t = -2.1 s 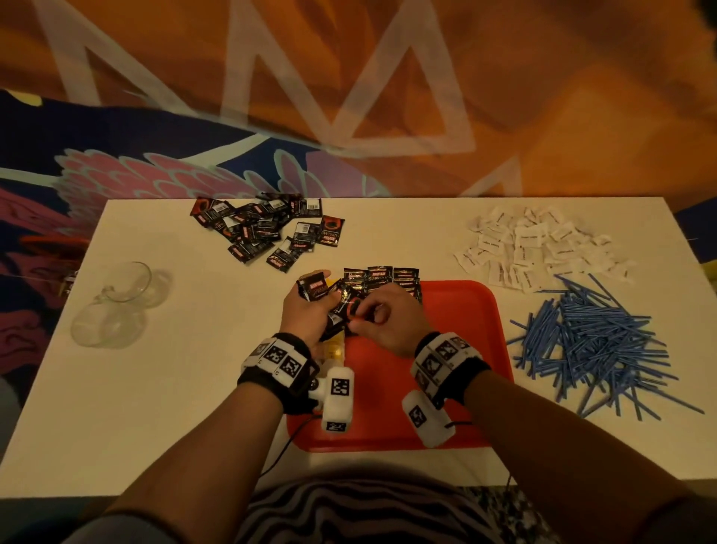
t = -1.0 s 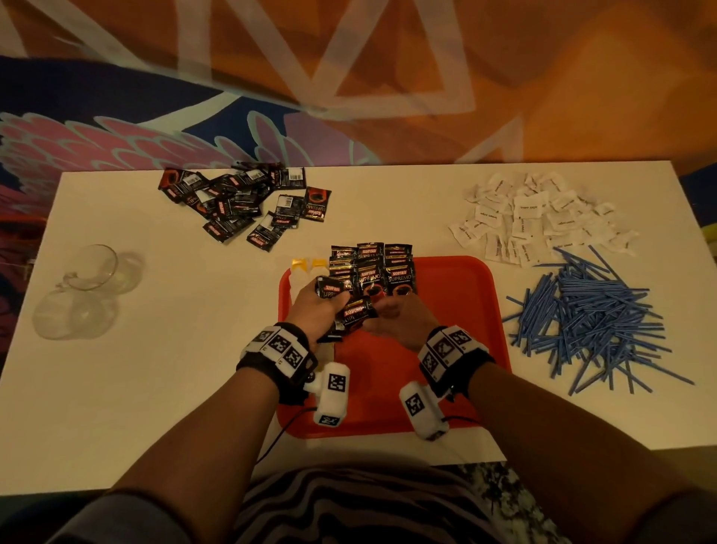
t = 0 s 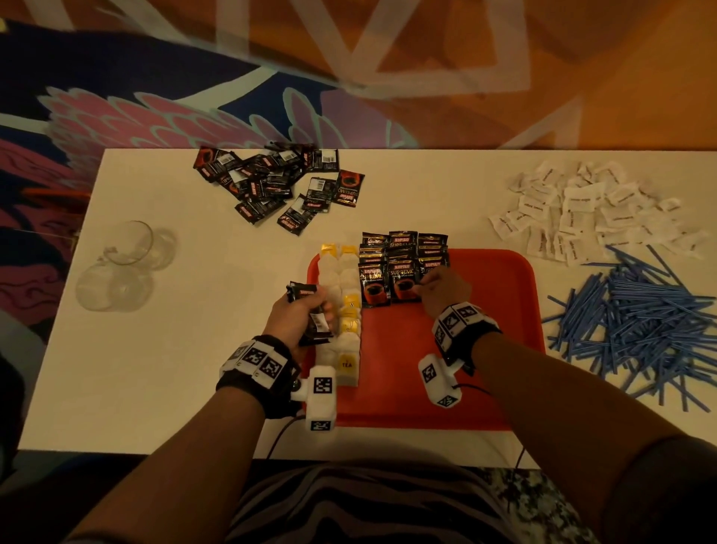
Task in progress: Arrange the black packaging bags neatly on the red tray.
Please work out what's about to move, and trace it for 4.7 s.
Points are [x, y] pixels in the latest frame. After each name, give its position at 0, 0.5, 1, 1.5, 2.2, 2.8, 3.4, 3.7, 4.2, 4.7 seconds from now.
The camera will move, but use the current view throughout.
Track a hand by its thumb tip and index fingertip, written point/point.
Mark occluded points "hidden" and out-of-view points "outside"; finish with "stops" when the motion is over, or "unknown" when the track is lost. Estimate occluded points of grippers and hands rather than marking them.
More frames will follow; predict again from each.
small stack of black sachets: [310, 312] [338, 306] [355, 286] [360, 299] [381, 285] [398, 310] [396, 311] [380, 295] [340, 292] [321, 279]
black coffee sachet: hidden [341, 285] [400, 291] [395, 288] [433, 299] [436, 285] [433, 288] [436, 288] hidden hidden
black coffee sachet: hidden hidden hidden hidden hidden hidden hidden hidden [385, 288] [358, 294]
left hand: [325, 289]/[327, 295] [345, 302]/[354, 292] [388, 275]/[373, 278] [374, 280]/[376, 275] [394, 285]/[393, 272] [396, 329]/[401, 286] [396, 328]/[403, 286] [389, 295]/[392, 299] [367, 263]/[368, 287] [356, 274]/[353, 264]
right hand: [417, 285]/[423, 281] [425, 281]/[429, 277] [403, 298]/[411, 290] [404, 297]/[418, 286] [436, 302]/[436, 296] [441, 288]/[454, 283] [442, 284]/[457, 283] [440, 282]/[450, 285] [385, 293]/[398, 286] [366, 288]/[375, 280]

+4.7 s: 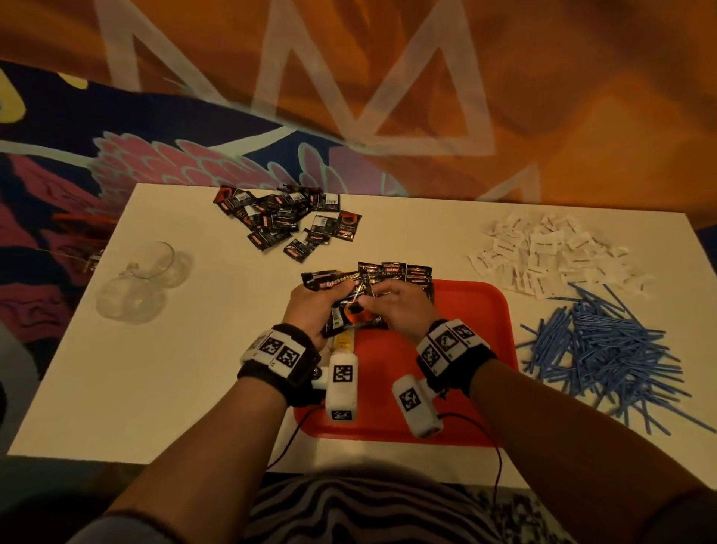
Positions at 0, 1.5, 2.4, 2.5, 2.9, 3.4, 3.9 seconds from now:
small stack of black sachets: [323, 292] [286, 331] [306, 326] [309, 324] [302, 291] [319, 288] [344, 291]
black coffee sachet: [354, 305] [369, 321] stops
black coffee sachet: hidden hidden [316, 331] [321, 328] [349, 291] [356, 298] [370, 315]
left hand: [353, 288]/[350, 281] [298, 314]/[299, 312] [311, 312]/[317, 313] [319, 308]/[316, 311] [331, 275]/[326, 303] [344, 292]/[343, 289] [365, 293]/[363, 289]
right hand: [361, 300]/[368, 295] [375, 323]/[381, 319] [375, 313]/[381, 318] [360, 308]/[367, 314] [356, 309]/[358, 302] [353, 311]/[357, 301] [375, 329]/[378, 325]

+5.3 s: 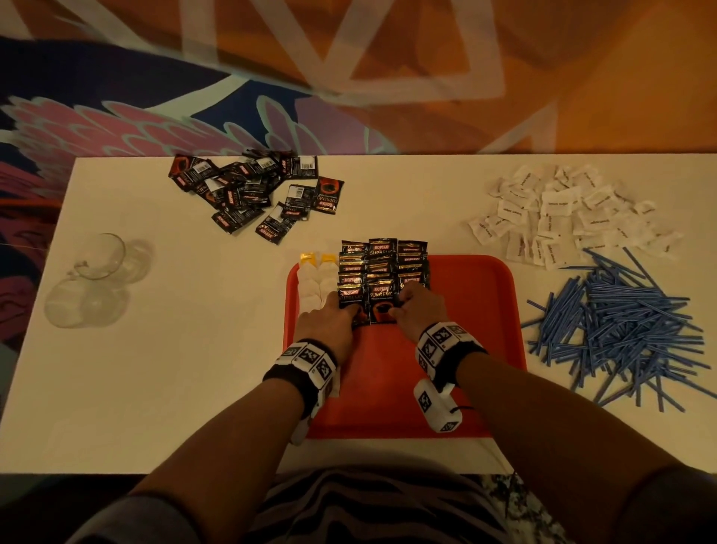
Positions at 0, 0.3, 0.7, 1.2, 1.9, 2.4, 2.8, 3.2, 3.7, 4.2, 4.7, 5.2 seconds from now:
small stack of black sachets: hidden hidden [335, 304] [316, 282] [325, 295] [360, 303] hidden hidden hidden [359, 323] hidden hidden
black coffee sachet: hidden hidden [341, 318] [360, 285] [362, 312] [386, 322] [419, 307] [413, 303] stops
black coffee sachet: hidden hidden hidden hidden hidden hidden hidden hidden hidden [358, 327] [359, 301] [344, 315]
left hand: [347, 325]/[357, 302] [343, 326]/[351, 299] [343, 287]/[347, 291] [355, 267]/[346, 292] [357, 295]/[355, 287] [384, 311]/[384, 302] [381, 323]/[387, 301] [380, 350]/[385, 303] [379, 348]/[387, 303] [356, 295]/[360, 296] [349, 273]/[333, 294] [327, 303]/[329, 300]
right hand: [392, 310]/[400, 302] [397, 308]/[405, 298] [367, 294]/[376, 297] [360, 300]/[364, 294] [377, 324]/[376, 311] [394, 335]/[395, 328] [434, 312]/[435, 305] [423, 309]/[432, 302] [423, 305]/[434, 303] [406, 304]/[415, 305] [365, 309]/[375, 308] [349, 322]/[356, 315]

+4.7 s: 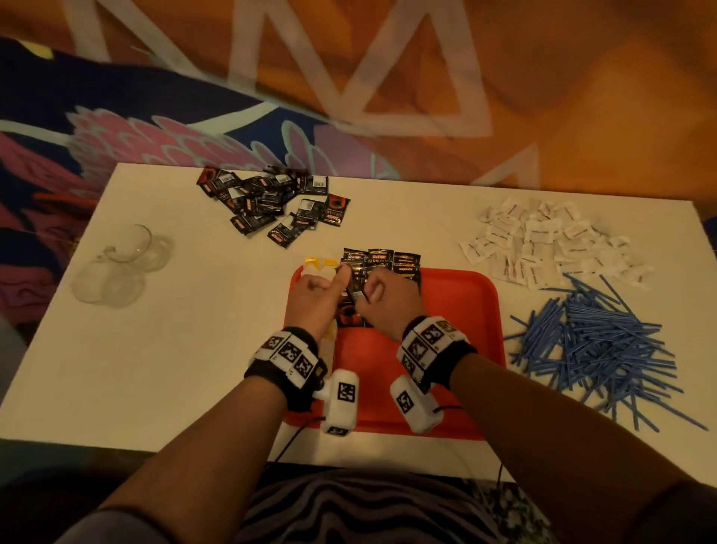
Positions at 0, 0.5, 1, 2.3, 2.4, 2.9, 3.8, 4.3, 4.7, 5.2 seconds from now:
black coffee sachet: [354, 294] [340, 307] [351, 325] [350, 319] [350, 311] [350, 311] [350, 311] [350, 311] [350, 311] hidden
handful of black sachets: hidden hidden hidden [261, 221] [261, 221] [268, 219] [223, 279] [231, 284] [218, 287] [196, 280]
left hand: [347, 262]/[332, 285] [326, 293]/[328, 290] [321, 299]/[316, 296] [278, 294]/[282, 289] [278, 274]/[281, 268] [282, 240]/[289, 219] [223, 288]/[199, 277] [242, 289]/[236, 281] [228, 298]/[223, 277] [212, 265]/[237, 268]
right hand: [359, 300]/[368, 297] [344, 311]/[350, 304] [359, 329]/[366, 322] [360, 316]/[364, 318] [353, 314]/[355, 316] [320, 316]/[322, 318] [268, 286]/[260, 244] [253, 281]/[256, 274] [224, 275]/[249, 273] [206, 277]/[206, 265]

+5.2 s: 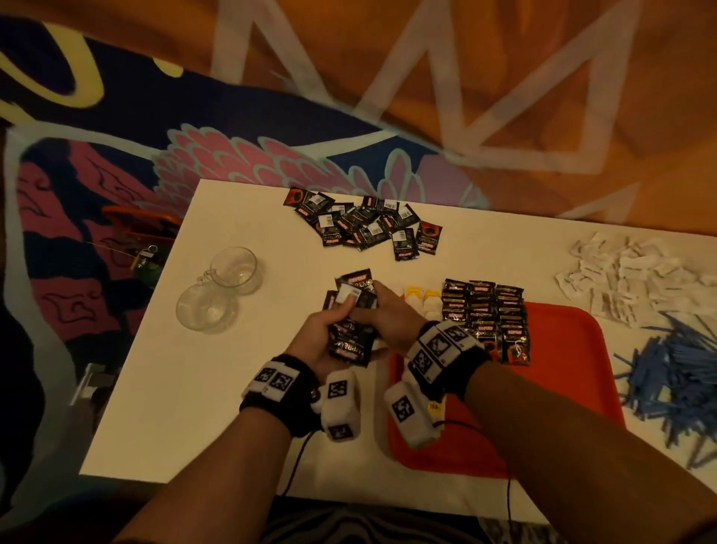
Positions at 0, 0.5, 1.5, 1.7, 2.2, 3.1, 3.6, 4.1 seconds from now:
handful of black sachets: [353, 317] [438, 340] [626, 379] [637, 385] [597, 367] [502, 395] [513, 404] [572, 385]
left hand: [355, 299]/[376, 302] [441, 319]/[447, 299] [628, 380]/[615, 342] [645, 382]/[633, 352] [588, 336]/[584, 327] [471, 293]/[544, 349] [499, 326]/[527, 363] [489, 303]/[558, 348]
right hand: [346, 311]/[344, 297] [424, 386]/[395, 293] [567, 405]/[549, 298] [579, 421]/[561, 302] [563, 406]/[563, 286] [481, 412]/[468, 322] [502, 406]/[503, 365] [532, 410]/[571, 368]

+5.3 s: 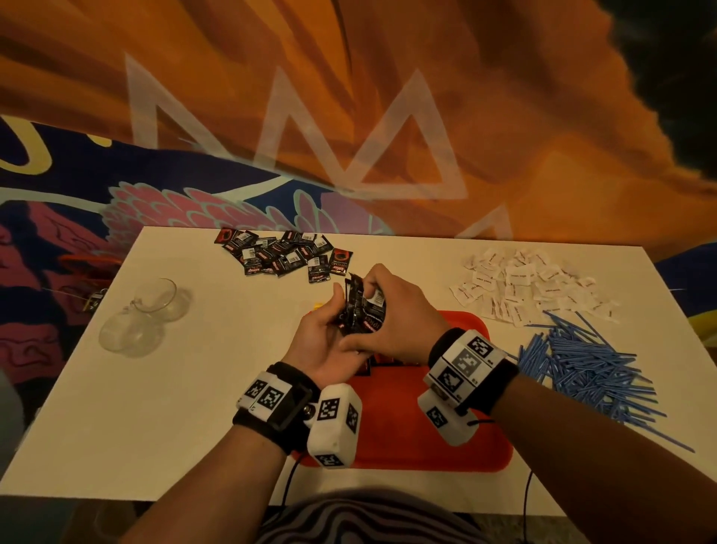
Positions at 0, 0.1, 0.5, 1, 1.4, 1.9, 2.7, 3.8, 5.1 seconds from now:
handful of black sachets: [361, 308] [362, 306] [364, 310] [366, 315] [357, 317] [351, 311] [351, 310] [300, 369] [362, 311]
black coffee sachet: hidden hidden hidden hidden [373, 294] [379, 308] [370, 336] [383, 357] hidden
left hand: [344, 285]/[378, 290] [349, 283]/[381, 287] [369, 298]/[381, 290] [386, 308]/[395, 305] [372, 312]/[380, 300] [369, 284]/[374, 288] [365, 317]/[370, 308] [306, 360]/[310, 347] [393, 303]/[384, 303]
right hand: [340, 345]/[369, 298] [340, 341]/[364, 287] [344, 343]/[336, 290] [354, 350]/[346, 255] [376, 311]/[390, 271] [399, 308]/[384, 304] [383, 340]/[383, 332] [392, 357]/[396, 353] [391, 341]/[388, 334]

